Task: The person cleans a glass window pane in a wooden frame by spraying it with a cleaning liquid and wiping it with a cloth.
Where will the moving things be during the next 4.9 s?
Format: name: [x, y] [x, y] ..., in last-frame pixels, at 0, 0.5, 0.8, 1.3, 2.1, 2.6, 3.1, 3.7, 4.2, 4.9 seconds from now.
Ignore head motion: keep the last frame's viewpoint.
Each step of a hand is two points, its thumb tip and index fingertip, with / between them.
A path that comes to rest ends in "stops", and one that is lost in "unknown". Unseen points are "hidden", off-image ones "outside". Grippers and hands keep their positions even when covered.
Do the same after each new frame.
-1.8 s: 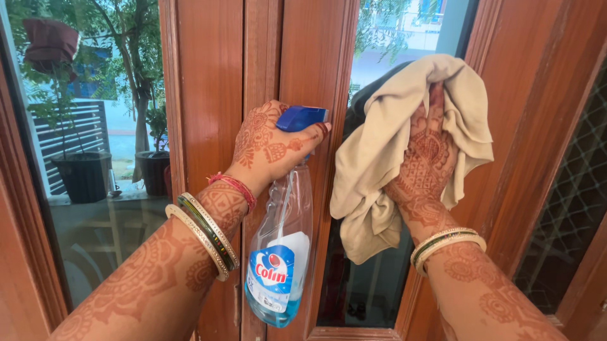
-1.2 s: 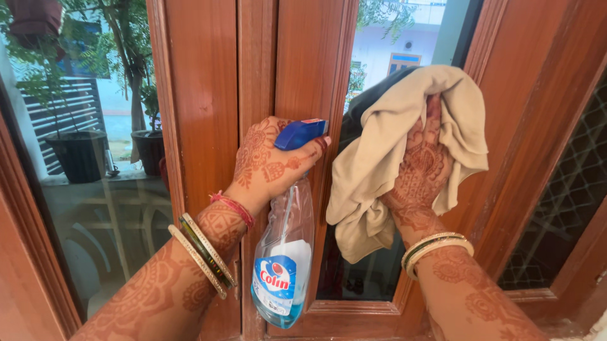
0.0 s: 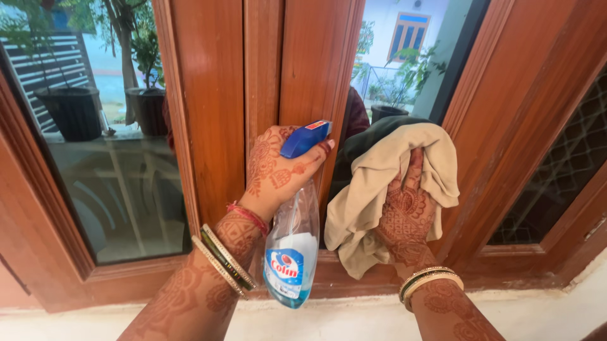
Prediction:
clear Colin spray bottle with blue nozzle: [295, 223] [297, 245] [296, 252] [289, 266] [267, 281] [271, 259] [264, 256] [254, 283] [255, 304] [317, 316]
beige cloth: [384, 189] [379, 215] [379, 223] [362, 252] [317, 268] [350, 145] [340, 168] [324, 225] [316, 254] [372, 273]
left hand: [332, 143]/[309, 140] [328, 173]/[304, 163] [318, 183]/[309, 173] [316, 200]/[311, 192] [293, 211]/[288, 204] [292, 194]/[285, 187] [280, 192]/[272, 191] [266, 222]/[262, 214] [267, 242]/[256, 230] [332, 259]/[325, 253]
right hand: [366, 190]/[397, 149] [374, 219]/[391, 181] [374, 231]/[391, 192] [364, 250]/[391, 217] [327, 268]/[343, 225] [345, 142]/[340, 65] [323, 181]/[308, 125] [309, 235]/[293, 202] [298, 267]/[265, 257] [374, 282]/[347, 267]

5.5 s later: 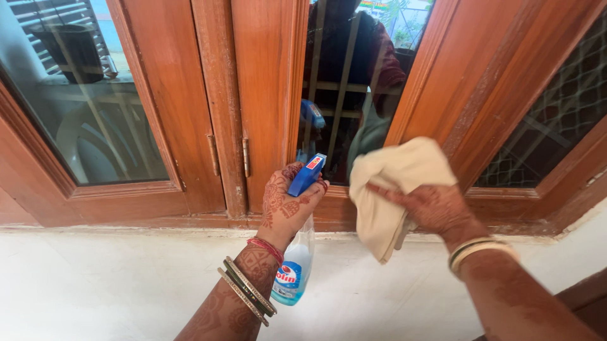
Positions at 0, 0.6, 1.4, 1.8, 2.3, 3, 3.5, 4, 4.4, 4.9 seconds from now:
clear Colin spray bottle with blue nozzle: [299, 237] [292, 230] [188, 234] [151, 231] [41, 223] outside outside outside outside outside
beige cloth: [396, 188] [408, 133] [289, 185] [223, 233] [93, 185] outside [41, 0] [14, 47] [9, 30] outside
left hand: [324, 185]/[308, 172] [314, 177]/[301, 163] [204, 172]/[193, 159] [174, 168]/[172, 163] [73, 172]/[66, 137] outside outside outside outside outside
right hand: [402, 201]/[367, 188] [381, 158]/[386, 96] [285, 197]/[273, 157] [234, 164]/[227, 143] [81, 128]/[88, 88] outside [41, 3]/outside outside outside outside

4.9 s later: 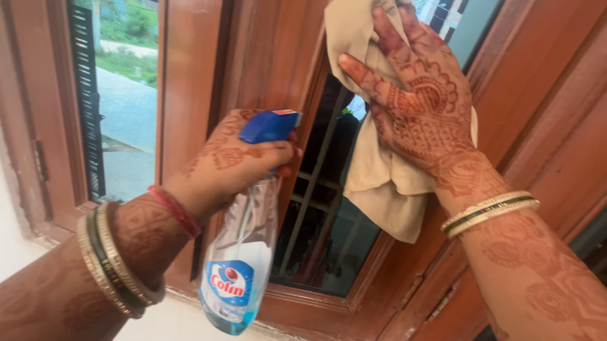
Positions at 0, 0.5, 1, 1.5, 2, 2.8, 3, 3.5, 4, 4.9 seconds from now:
clear Colin spray bottle with blue nozzle: [245, 229] [269, 229] [208, 222] [269, 199] [284, 150] [298, 137] [308, 126] [321, 54] [330, 17] [351, 41]
beige cloth: [389, 123] [428, 126] [348, 79] [395, 74] [420, 54] [428, 4] [429, 26] outside outside outside
left hand: [290, 150]/[276, 129] [336, 143]/[328, 139] [241, 125]/[241, 87] [312, 113]/[316, 100] [337, 39]/[337, 41] [366, 36]/[359, 62] [378, 15]/[360, 42] outside outside outside
right hand: [375, 97]/[338, 61] [420, 90]/[368, 77] [350, 44]/[291, 27] [391, 30]/outside [408, 11]/outside outside outside outside outside outside

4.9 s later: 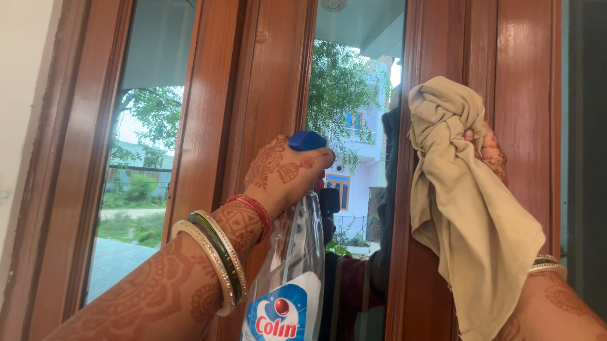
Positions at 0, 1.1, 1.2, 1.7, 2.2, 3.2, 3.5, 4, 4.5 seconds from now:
clear Colin spray bottle with blue nozzle: [290, 256] outside outside outside outside outside outside outside outside
beige cloth: [469, 199] [414, 223] [411, 231] [378, 242] [363, 275] [318, 264] [317, 295] outside outside
left hand: [328, 155]/[320, 175] [330, 238]/[304, 253] [330, 244]/[302, 256] [324, 288]/[293, 278] [311, 260]/[293, 258] [270, 231]/[260, 226] [270, 267]/[260, 254] [272, 324]/[260, 328] outside
right hand: [418, 91]/[424, 69] [425, 171]/[427, 144] [421, 174]/[420, 148] [389, 193]/[385, 158] [342, 240]/[305, 222] [307, 238]/[279, 202] [303, 271]/[273, 243] [307, 330]/[276, 309] outside

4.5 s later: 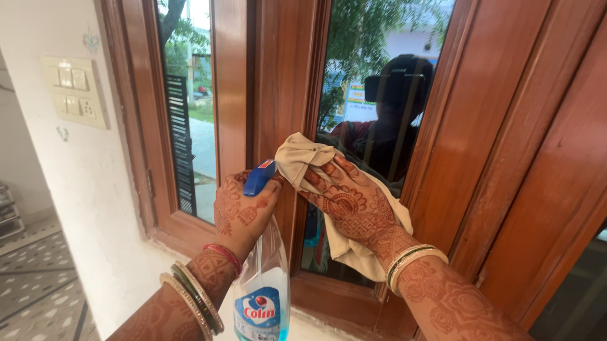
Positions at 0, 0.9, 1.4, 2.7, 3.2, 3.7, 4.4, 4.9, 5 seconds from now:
clear Colin spray bottle with blue nozzle: [263, 260] [267, 281] [279, 317] [320, 323] [323, 319] [318, 276] [270, 191] [262, 168] [261, 166]
beige cloth: [341, 207] [352, 243] [361, 260] [413, 289] [379, 255] [354, 240] [391, 85] [364, 119] [358, 141]
left hand: [277, 180]/[265, 187] [289, 216]/[270, 203] [299, 255]/[289, 246] [346, 262]/[336, 246] [343, 243]/[336, 220] [331, 187]/[346, 168] [278, 96]/[292, 96] [261, 72]/[278, 72] [259, 69]/[277, 71]
right hand: [326, 193]/[299, 174] [330, 247]/[298, 238] [337, 277]/[314, 264] [387, 248]/[378, 252] [385, 191]/[368, 183] [356, 264]/[343, 201] [429, 27]/outside [328, 149]/[323, 83] [336, 167]/[309, 121]

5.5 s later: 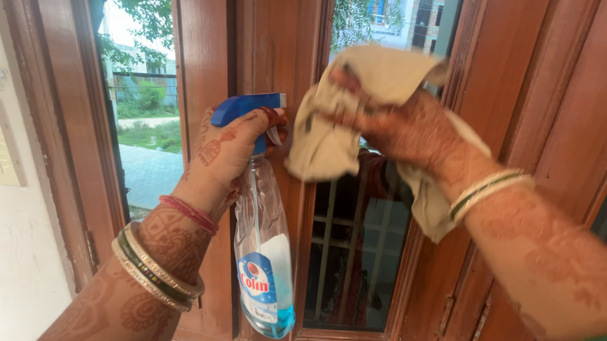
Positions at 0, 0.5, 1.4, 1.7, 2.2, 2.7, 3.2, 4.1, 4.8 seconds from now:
clear Colin spray bottle with blue nozzle: [261, 223] [271, 183] [303, 92] [308, 102] [314, 107] [306, 122] [299, 144] [289, 170] [300, 180]
beige cloth: [379, 123] [437, 60] outside outside outside outside [411, 37] [396, 111] [393, 135]
left hand: [268, 111]/[282, 114] [289, 78]/[298, 81] outside outside outside outside [327, 6]/[328, 25] [317, 50]/[315, 57] [327, 66]/[325, 78]
right hand: [358, 130]/[315, 118] [392, 69]/[379, 11] outside outside outside outside [369, 11]/outside [354, 113]/[363, 63] [376, 150]/[335, 128]

